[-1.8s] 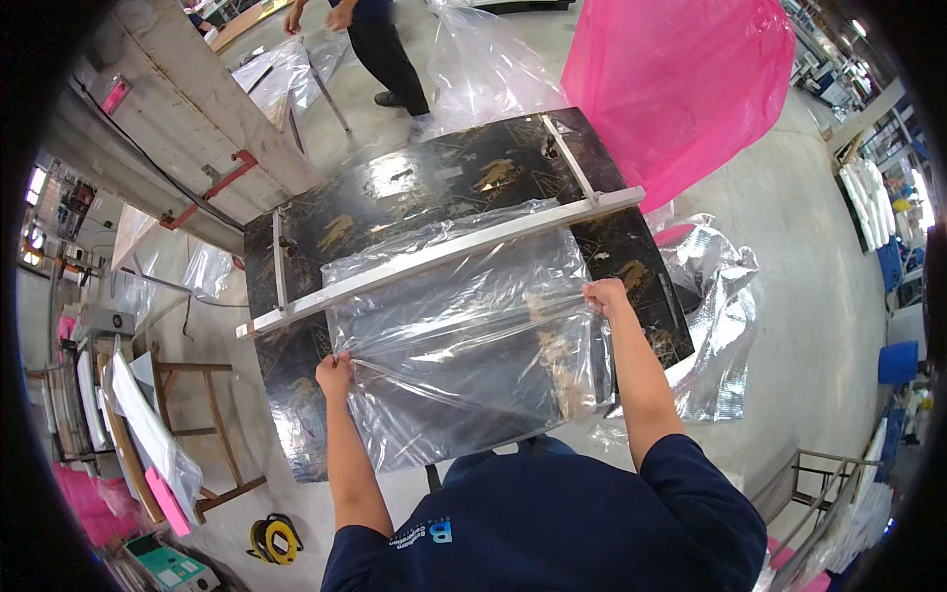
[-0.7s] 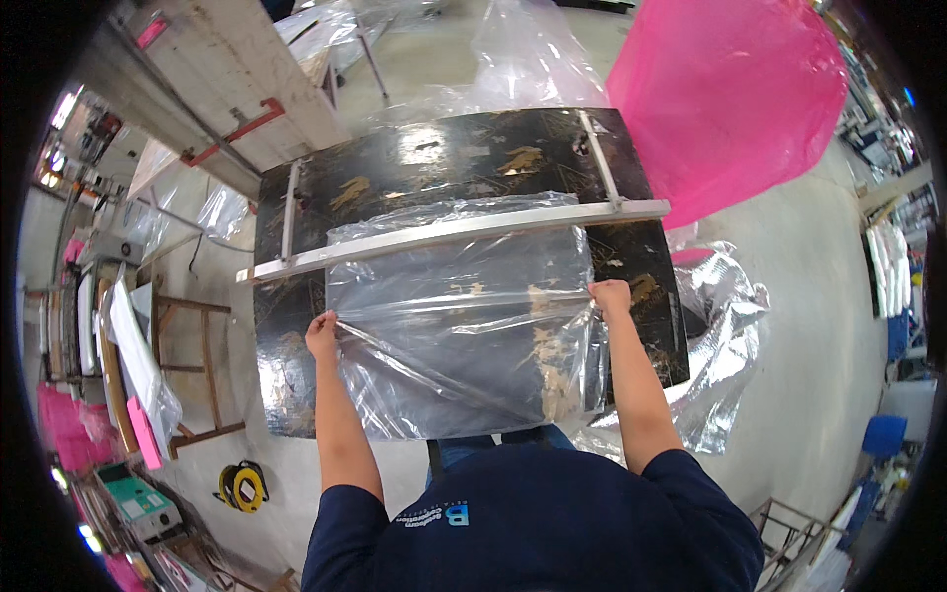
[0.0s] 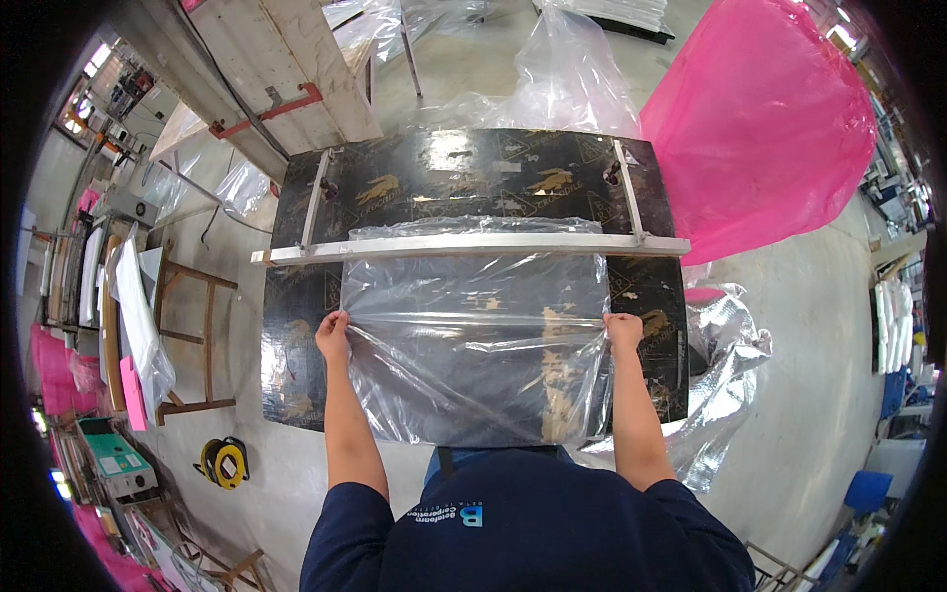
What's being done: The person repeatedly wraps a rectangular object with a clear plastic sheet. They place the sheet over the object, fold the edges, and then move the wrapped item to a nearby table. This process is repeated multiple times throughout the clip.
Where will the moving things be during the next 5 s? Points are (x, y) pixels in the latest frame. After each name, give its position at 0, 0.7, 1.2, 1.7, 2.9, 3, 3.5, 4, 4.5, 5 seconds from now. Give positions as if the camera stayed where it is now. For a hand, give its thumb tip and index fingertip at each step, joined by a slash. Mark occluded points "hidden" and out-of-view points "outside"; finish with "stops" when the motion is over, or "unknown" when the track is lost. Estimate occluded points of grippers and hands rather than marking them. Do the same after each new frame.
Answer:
clear plastic bag: (476, 334) (469, 327) (476, 321) (469, 324) (399, 359) (422, 358) (419, 366) (434, 365) (439, 369) (445, 372)
clear plastic offcut strip: hidden hidden hidden hidden (453, 227) (453, 227) (441, 211) (576, 503) stops
left hand: (343, 314)/(342, 312) (499, 305)/(492, 298) (591, 290)/(585, 291) (579, 278)/(572, 274) (227, 354)/(223, 347) (323, 391)/(312, 377) (366, 471)/(359, 457) (384, 455)/(381, 447) (405, 474)/(400, 471) (405, 472)/(397, 471)
right hand: (607, 316)/(607, 319) (605, 320)/(606, 323) (610, 305)/(611, 293) (588, 306)/(591, 281) (547, 241)/(545, 232) (520, 207)/(519, 199) (501, 170)/(499, 168) (603, 514)/(610, 509) (560, 358)/(572, 360) (589, 293)/(594, 301)

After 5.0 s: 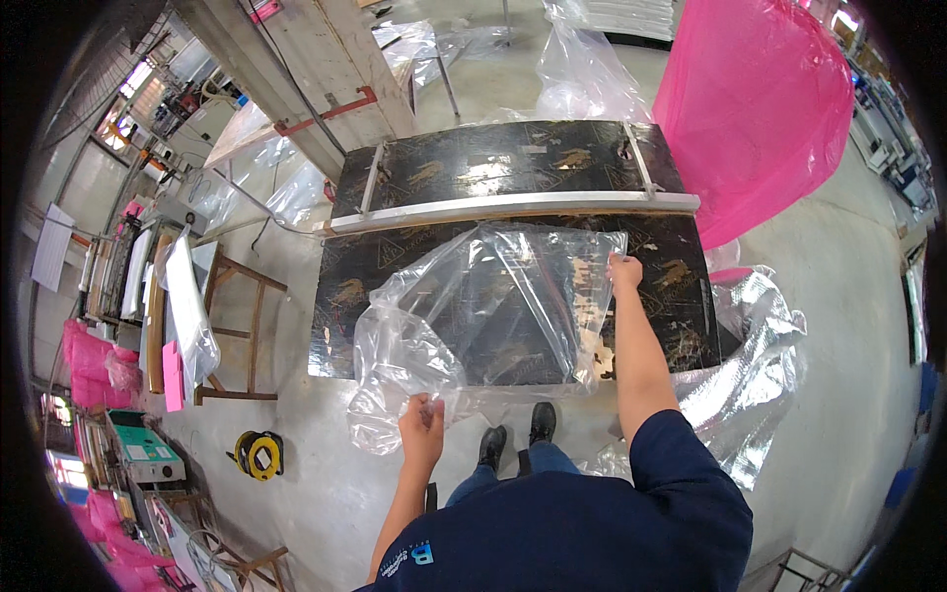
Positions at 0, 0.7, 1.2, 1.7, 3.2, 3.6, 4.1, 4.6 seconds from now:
clear plastic bag: (481, 318) (436, 374) (446, 413) (554, 541) (619, 571) outside (603, 562) outside
left hand: (440, 407)/(432, 407) (490, 420)/(491, 395) (482, 505)/(509, 485) (472, 433)/(480, 421) (664, 433)/(671, 424) (462, 587)/(463, 579) (530, 512)/(531, 515) (641, 509)/(646, 507)
right hand: (609, 252)/(615, 262) (503, 418)/(502, 409) (521, 491)/(522, 487) outside outside outside outside outside

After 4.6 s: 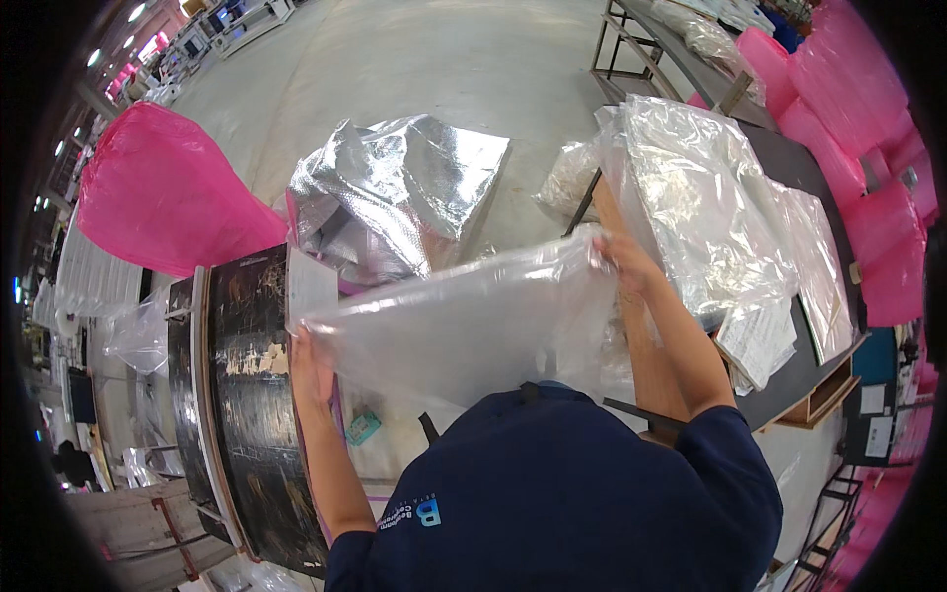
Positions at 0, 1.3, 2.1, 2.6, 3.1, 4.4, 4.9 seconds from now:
clear plastic bag: (473, 326) (595, 188) (694, 164) (719, 192) stops
clear plastic bag: (710, 44) (710, 44) (710, 44) (710, 44) (710, 44) (706, 34) outside
left hand: (306, 327)/(314, 320) (468, 72)/(471, 63) (776, 37)/(771, 54) outside outside (642, 9)/(646, 11) (685, 18)/(692, 12)
right hand: (597, 245)/(591, 245) (720, 293)/(723, 286) (708, 159)/(731, 159) (709, 157)/(710, 158) (718, 111)/(731, 112) (705, 46)/(712, 51) outside

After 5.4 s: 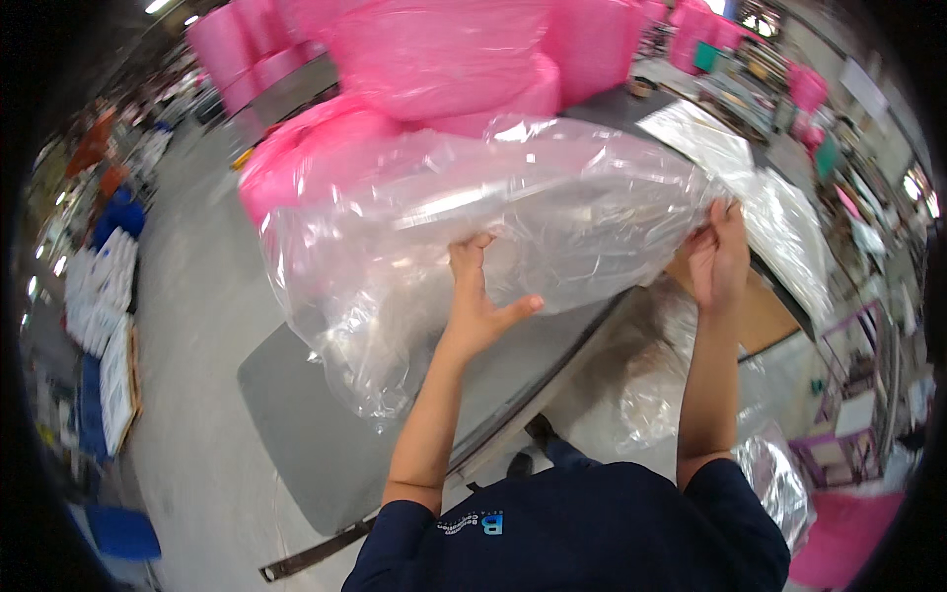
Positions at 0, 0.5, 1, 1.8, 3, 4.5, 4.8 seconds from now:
clear plastic bag: (481, 237) (703, 365) (772, 531) (853, 424) (870, 407) (875, 308) (876, 317)
left hand: (533, 296)/(478, 226) (751, 367)/(749, 338) (799, 549)/(811, 542) (913, 302)/(908, 305) (866, 393)/(870, 381) (879, 330)/(877, 331) (878, 329)/(877, 333)
right hand: (723, 200)/(717, 197) (711, 519)/(710, 517) (780, 543)/(791, 529) (788, 528)/(789, 530) (866, 407)/(867, 408) (885, 334)/(887, 331) (883, 329)/(885, 325)

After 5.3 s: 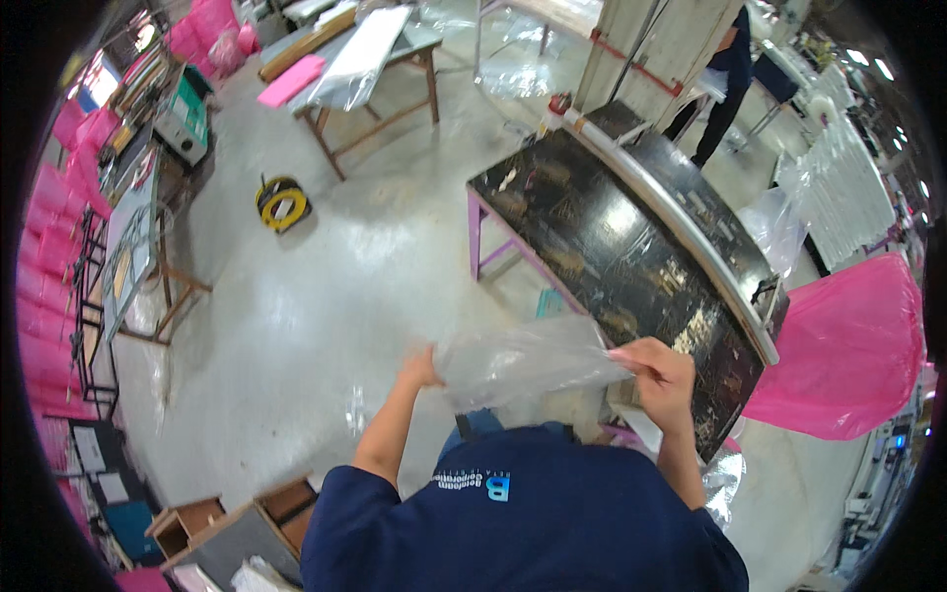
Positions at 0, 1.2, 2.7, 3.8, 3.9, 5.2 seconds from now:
clear plastic bag: (525, 363) (514, 280) (439, 177) (645, 325) (643, 336) (658, 307)
left hand: (444, 382)/(435, 364) (340, 231)/(338, 242) (229, 155)/(222, 135) (553, 179)/(555, 174) (547, 201)/(548, 194) (619, 200)/(610, 199)
right hand: (640, 362)/(625, 352) (667, 266)/(665, 263) (599, 245)/(595, 238) (714, 429)/(725, 416) (707, 458)/(712, 447) (732, 359)/(731, 361)

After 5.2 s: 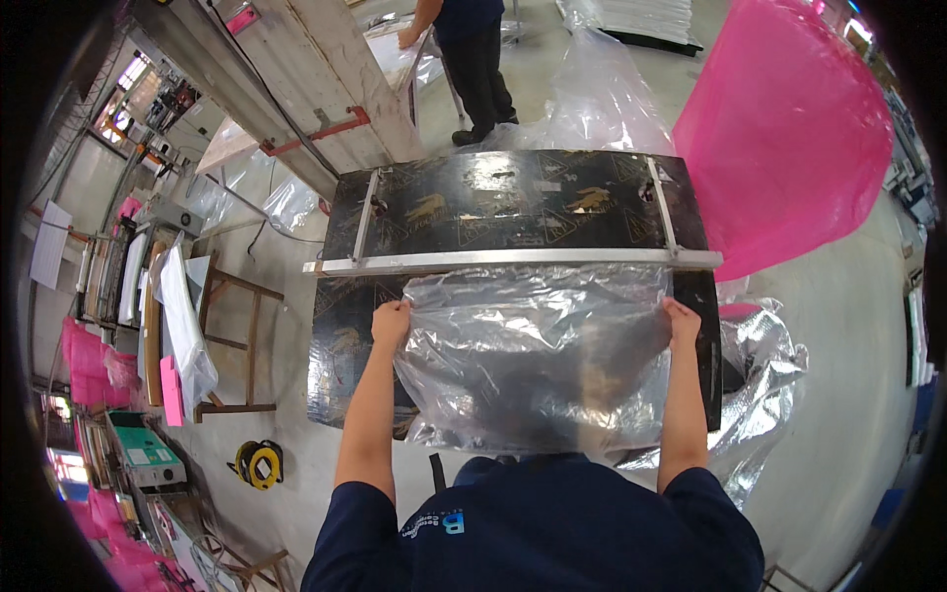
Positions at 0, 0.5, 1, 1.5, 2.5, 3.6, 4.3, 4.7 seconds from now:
clear plastic bag: (536, 355) (538, 361) (516, 360) (522, 353) (518, 337) (522, 347) stops
left hand: (407, 302)/(403, 305) (411, 288)/(410, 298) (394, 287)/(396, 287) (402, 293)/(394, 296) (396, 299)/(394, 300) (407, 369)/(399, 371) (403, 369)/(397, 371) (399, 374)/(390, 372)
right hand: (664, 301)/(665, 298) (652, 299)/(655, 299) (639, 279)/(639, 276) (640, 298)/(654, 290) (640, 280)/(655, 277) (644, 317)/(647, 320) (644, 337)/(650, 338) (646, 336)/(651, 339)

